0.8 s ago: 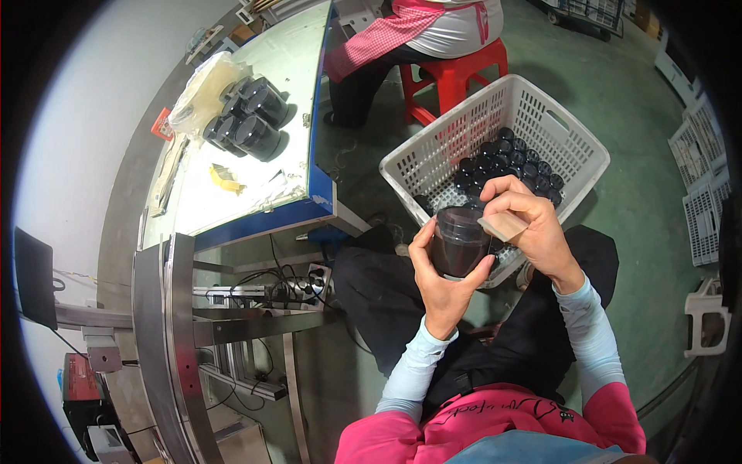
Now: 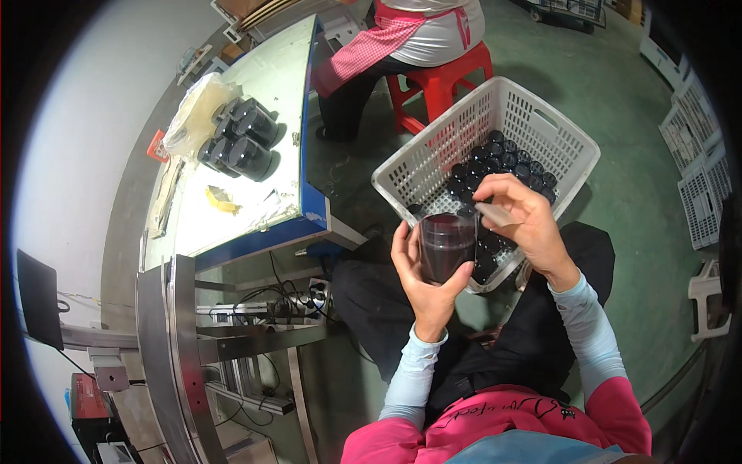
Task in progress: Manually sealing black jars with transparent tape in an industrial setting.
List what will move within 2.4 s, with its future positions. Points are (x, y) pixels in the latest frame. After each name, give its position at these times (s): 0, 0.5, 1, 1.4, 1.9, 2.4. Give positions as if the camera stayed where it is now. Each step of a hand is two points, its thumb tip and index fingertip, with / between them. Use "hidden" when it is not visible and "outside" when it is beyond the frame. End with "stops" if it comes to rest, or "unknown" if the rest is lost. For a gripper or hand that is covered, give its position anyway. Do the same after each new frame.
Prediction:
black jar with lid: (448, 247) (411, 247) (409, 244) (416, 249) (420, 250) (422, 243)
roll of transparent tape: (497, 215) (530, 191) (520, 191) (482, 188) (484, 189) (521, 174)
left hand: (469, 262)/(417, 224) (367, 258)/(427, 218) (380, 241)/(440, 221) (386, 247)/(444, 221) (390, 243)/(443, 219) (396, 261)/(426, 213)
right hand: (484, 220)/(479, 199) (501, 214)/(492, 203) (488, 215)/(479, 205) (457, 214)/(445, 207) (459, 216)/(453, 213) (485, 205)/(478, 184)

